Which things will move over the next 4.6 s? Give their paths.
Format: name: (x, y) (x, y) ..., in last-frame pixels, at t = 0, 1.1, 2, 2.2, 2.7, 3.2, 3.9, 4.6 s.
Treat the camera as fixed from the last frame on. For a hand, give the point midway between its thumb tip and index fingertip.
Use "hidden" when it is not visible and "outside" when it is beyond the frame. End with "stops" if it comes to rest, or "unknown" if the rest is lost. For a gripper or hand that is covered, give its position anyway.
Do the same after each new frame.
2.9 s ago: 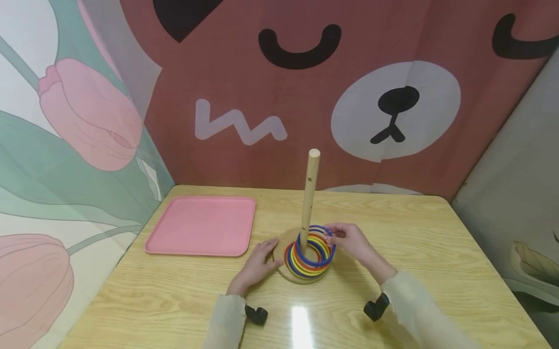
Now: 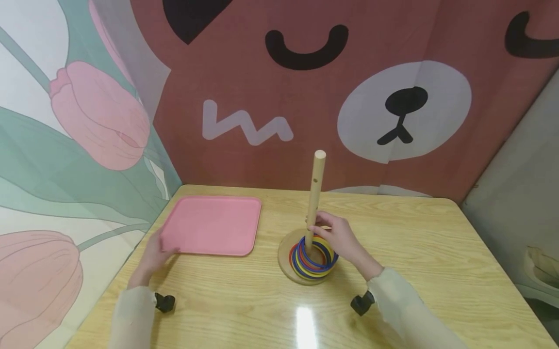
pink plastic tray: (210, 225) (209, 226) (228, 238) (238, 240) (264, 249) (286, 259) (303, 266) (308, 268)
wooden peg stand with colored rings: (309, 239) (309, 240) (320, 237) (327, 234) (326, 234) (321, 238) (320, 241) (314, 244)
blue plastic ring: (318, 251) (318, 251) (328, 251) (337, 248) (336, 249) (332, 252) (330, 254) (322, 259)
left hand: (173, 237) (160, 241) (178, 246) (188, 245) (214, 243) (234, 249) (249, 260) (253, 269)
right hand: (310, 224) (309, 224) (322, 219) (329, 215) (328, 215) (323, 217) (322, 221) (315, 227)

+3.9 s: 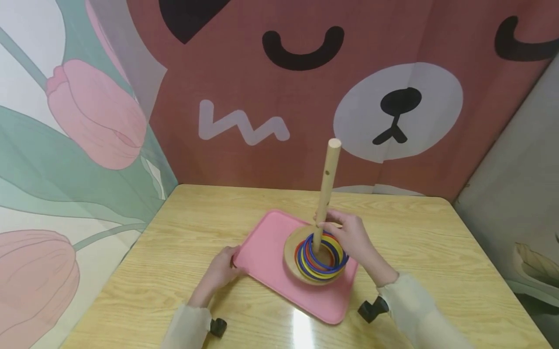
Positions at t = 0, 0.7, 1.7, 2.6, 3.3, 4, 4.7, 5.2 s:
pink plastic tray: (300, 264) (305, 266) (305, 266) (304, 265) (304, 264) (304, 264) (299, 251) (307, 244)
wooden peg stand with colored rings: (317, 239) (311, 242) (312, 243) (310, 241) (310, 240) (310, 239) (304, 228) (309, 220)
blue plastic ring: (327, 252) (318, 257) (319, 258) (317, 253) (318, 254) (317, 253) (311, 240) (317, 231)
left hand: (246, 259) (250, 267) (250, 269) (250, 272) (251, 256) (245, 254) (241, 259) (255, 267)
right hand: (319, 219) (312, 226) (314, 226) (311, 223) (312, 224) (311, 223) (304, 211) (309, 202)

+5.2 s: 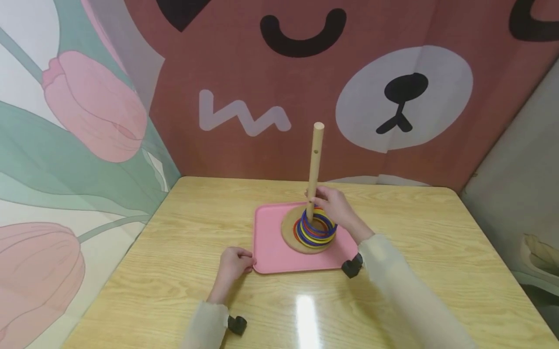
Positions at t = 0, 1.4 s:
left hand: (256, 259) (256, 248)
right hand: (310, 194) (357, 209)

